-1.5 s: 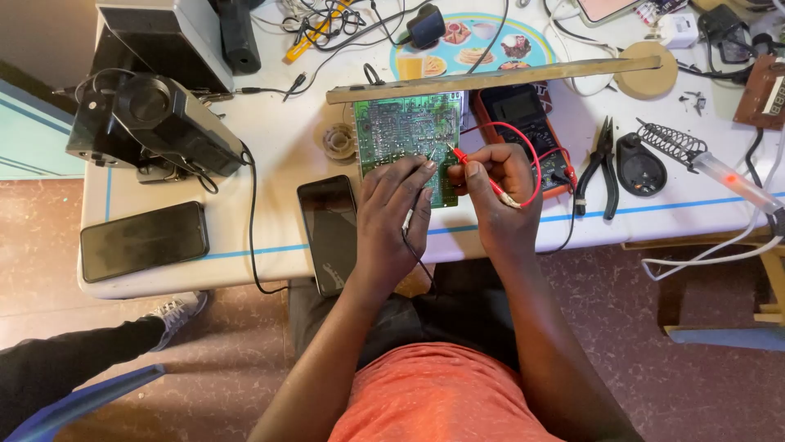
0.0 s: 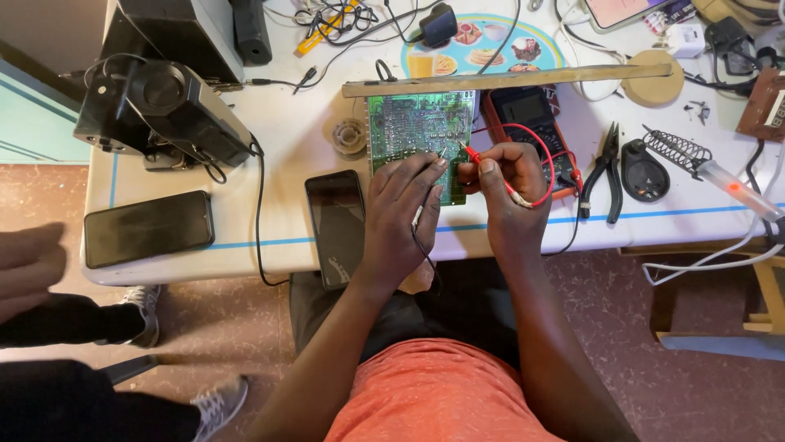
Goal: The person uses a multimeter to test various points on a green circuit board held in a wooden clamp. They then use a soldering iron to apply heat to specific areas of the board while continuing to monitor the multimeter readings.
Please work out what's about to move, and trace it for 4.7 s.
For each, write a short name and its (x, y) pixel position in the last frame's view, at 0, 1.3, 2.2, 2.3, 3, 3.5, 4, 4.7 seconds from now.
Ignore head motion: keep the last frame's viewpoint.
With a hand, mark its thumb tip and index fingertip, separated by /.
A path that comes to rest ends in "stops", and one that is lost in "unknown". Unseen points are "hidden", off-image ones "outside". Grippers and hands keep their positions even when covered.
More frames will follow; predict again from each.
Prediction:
red multimeter probe: (493, 174) (510, 186) (496, 173) stops
right hand: (488, 158)/(485, 159) (488, 165)/(473, 156) (478, 157)/(473, 154) (480, 155)/(475, 152) (478, 152)/(473, 145) (474, 152)/(471, 150) stops

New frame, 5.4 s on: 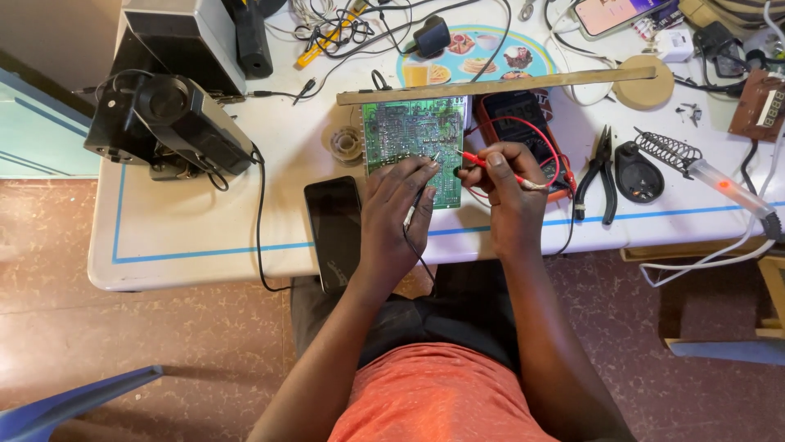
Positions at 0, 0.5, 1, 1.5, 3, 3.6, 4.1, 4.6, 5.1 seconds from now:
red multimeter probe: (498, 171) (495, 187) (495, 190) (494, 189) (508, 176) (480, 153) (477, 153) (470, 156) (464, 154)
right hand: (494, 155)/(484, 152) (488, 173)/(481, 166) (470, 171)/(461, 168) (465, 172)/(456, 170) (492, 156)/(486, 152) (457, 137)/(458, 139) (453, 137)/(455, 140) (447, 136)/(449, 141) (441, 138)/(447, 135)

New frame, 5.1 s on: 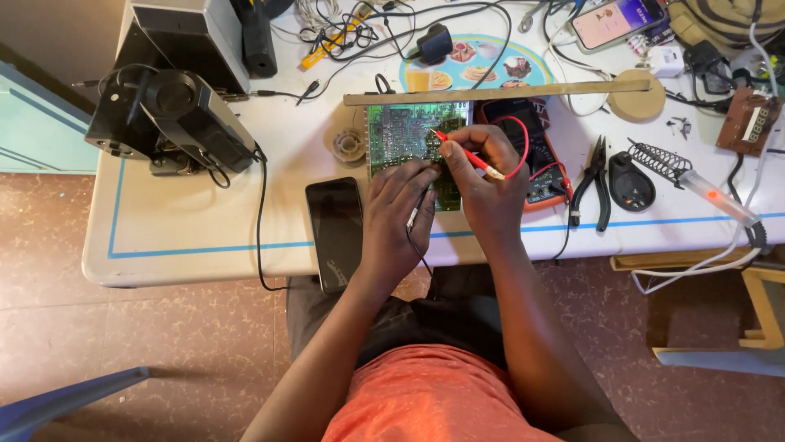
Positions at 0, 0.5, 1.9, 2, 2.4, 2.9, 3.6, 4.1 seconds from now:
red multimeter probe: (469, 156) (468, 156) (506, 209) (510, 207) (503, 187) (463, 167) stops
black multimeter probe: (416, 209) (416, 208) (383, 134) (384, 127) (380, 135) (381, 139) (377, 140) (374, 142)
left hand: (433, 189)/(441, 169) (432, 188)/(440, 168) (407, 123)/(416, 119) (407, 130)/(418, 120) (402, 131)/(412, 132) stops
right hand: (447, 139)/(453, 137) (440, 144)/(449, 139) (493, 188)/(476, 186) (498, 190)/(480, 191) (508, 175)/(493, 178) (452, 157)/(451, 150) (451, 153)/(452, 150) (457, 156)/(458, 152)

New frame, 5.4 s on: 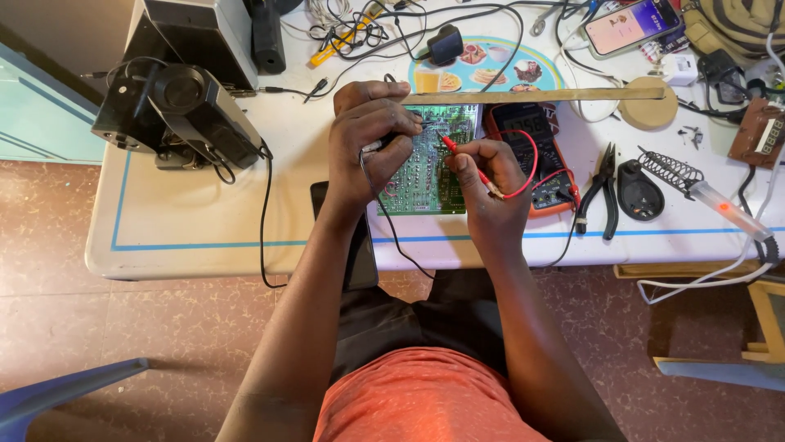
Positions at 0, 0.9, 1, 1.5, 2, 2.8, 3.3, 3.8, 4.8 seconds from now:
right hand: (460, 159)/(459, 152) (459, 158)/(457, 156) (456, 157)/(454, 157) (456, 157)/(456, 156) (459, 157)/(457, 156) (463, 163)/(459, 168) (465, 166)/(462, 169) stops

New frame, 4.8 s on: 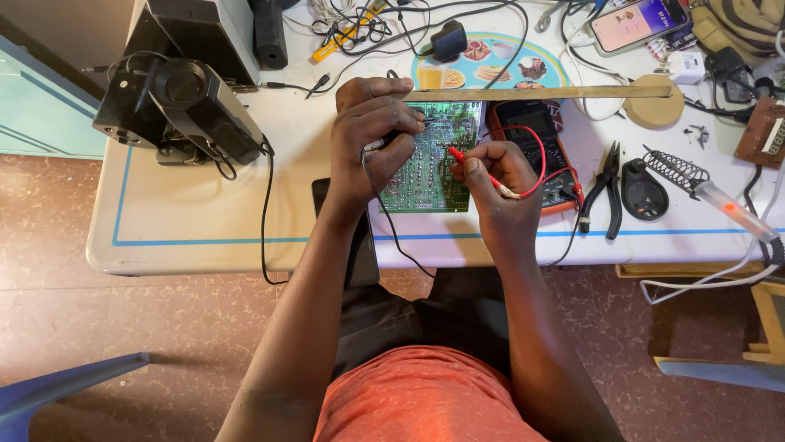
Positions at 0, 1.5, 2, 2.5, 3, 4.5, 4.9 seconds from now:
red multimeter probe: (478, 171) (488, 137) (489, 154) (493, 218) (511, 220) (491, 189) (487, 189)
black multimeter probe: (384, 140) (381, 143) (383, 142) (384, 141) (402, 155) (418, 210) (420, 212)
green circuit board: (427, 157) (427, 157) (427, 157) (429, 159) (442, 166) (438, 158) (438, 158)
left hand: (410, 135)/(419, 136) (409, 138)/(417, 138) (410, 140)/(418, 138) (409, 135)/(420, 136) (427, 147)/(435, 147) (437, 192)/(443, 175) (439, 191)/(445, 177)
right hand: (470, 159)/(468, 161) (466, 134)/(462, 141) (467, 146)/(462, 144) (468, 213)/(471, 193) (494, 206)/(487, 193) (481, 176)/(482, 177) (477, 174)/(476, 171)

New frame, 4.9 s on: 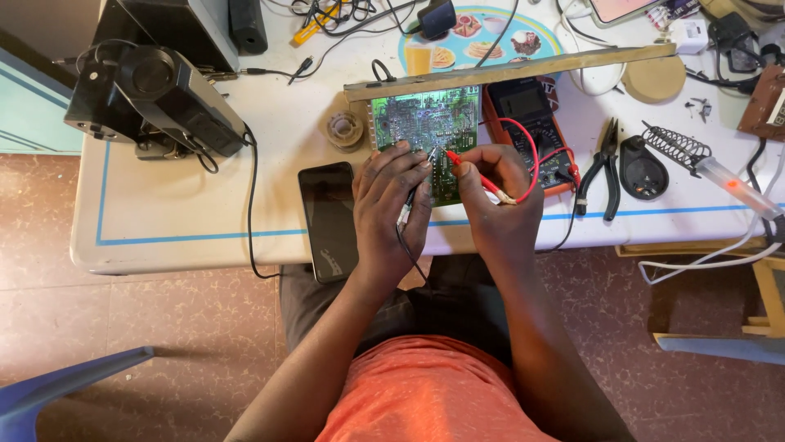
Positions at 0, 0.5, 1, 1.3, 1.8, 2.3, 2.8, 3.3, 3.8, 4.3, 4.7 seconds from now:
red multimeter probe: (477, 177) (474, 176) (480, 177) (477, 178) (481, 179) (515, 180) (519, 189) (520, 189) (518, 185) (505, 175) (496, 171)
black multimeter probe: (408, 204) (411, 206) (412, 208) (412, 207) (412, 206) (412, 206) (412, 199) (428, 198) (424, 204) stops
left hand: (427, 181)/(433, 167) (426, 183)/(432, 167) (428, 183)/(433, 170) (427, 182)/(432, 170) (426, 183)/(432, 170) (425, 182)/(433, 170) (426, 178)/(434, 166) (449, 170)/(454, 158) (443, 173)/(451, 164) stops
right hand: (467, 162)/(465, 159) (461, 159)/(458, 160) (467, 161)/(464, 160) (466, 160)/(463, 162) (469, 159)/(466, 160) (505, 162)/(503, 154) (500, 164)/(487, 153) (503, 161)/(485, 152) (501, 159)/(483, 150) (484, 155)/(494, 140) (473, 155)/(481, 151)

